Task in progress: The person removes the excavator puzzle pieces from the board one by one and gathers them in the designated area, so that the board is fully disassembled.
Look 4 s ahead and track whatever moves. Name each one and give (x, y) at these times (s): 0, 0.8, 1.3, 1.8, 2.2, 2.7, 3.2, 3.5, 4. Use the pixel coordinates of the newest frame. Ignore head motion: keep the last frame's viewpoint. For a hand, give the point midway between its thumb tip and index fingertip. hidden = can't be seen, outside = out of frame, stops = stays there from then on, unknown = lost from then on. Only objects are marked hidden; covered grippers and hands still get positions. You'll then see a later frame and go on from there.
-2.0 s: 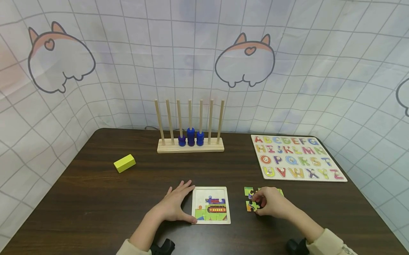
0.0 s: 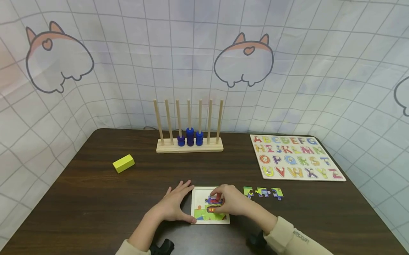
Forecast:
purple and red excavator center puzzle piece: (210, 203) (210, 203) (210, 203) (210, 202) (214, 201) (231, 198) (250, 199) (259, 201) (266, 204)
right hand: (211, 202) (210, 202) (210, 201) (210, 200) (213, 197) (230, 195) (247, 195) (257, 197) (262, 201)

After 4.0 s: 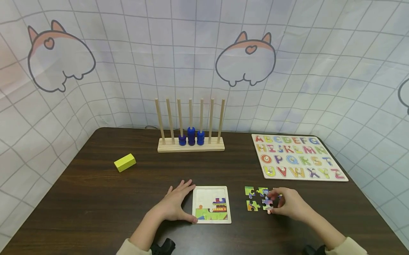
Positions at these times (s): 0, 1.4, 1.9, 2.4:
right hand: (264, 201) (263, 199) (253, 195) (236, 196)

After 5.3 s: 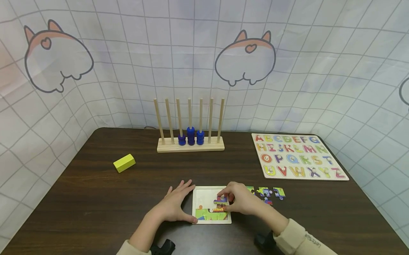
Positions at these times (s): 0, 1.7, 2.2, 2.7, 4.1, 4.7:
red and blue excavator rear puzzle piece: (222, 201) (271, 202) (280, 203) (283, 205) hidden (284, 206)
right hand: (219, 200) (266, 202) (276, 202) (280, 204) (262, 202) (232, 204)

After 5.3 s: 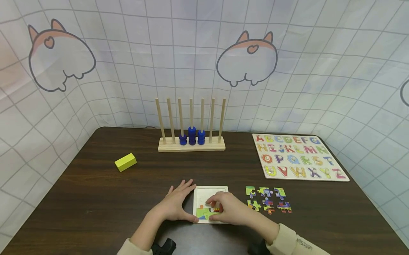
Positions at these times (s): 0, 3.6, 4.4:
green corner puzzle piece with blue patch: (201, 213) (256, 221) (256, 221)
right hand: (207, 209) (252, 218) (254, 219)

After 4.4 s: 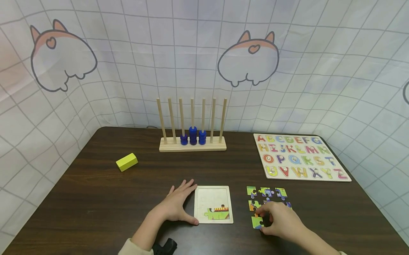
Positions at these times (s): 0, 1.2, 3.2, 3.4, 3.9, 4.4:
right hand: (255, 219) (239, 214) (217, 212) (217, 211) (218, 209) (223, 207)

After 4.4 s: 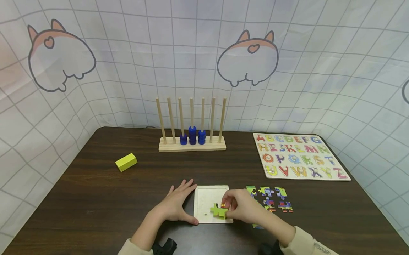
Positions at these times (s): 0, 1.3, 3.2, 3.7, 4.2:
green edge puzzle piece with side tab: (219, 211) (268, 221) (273, 223) stops
right hand: (223, 207) (271, 214) (273, 220) (270, 216) (258, 209)

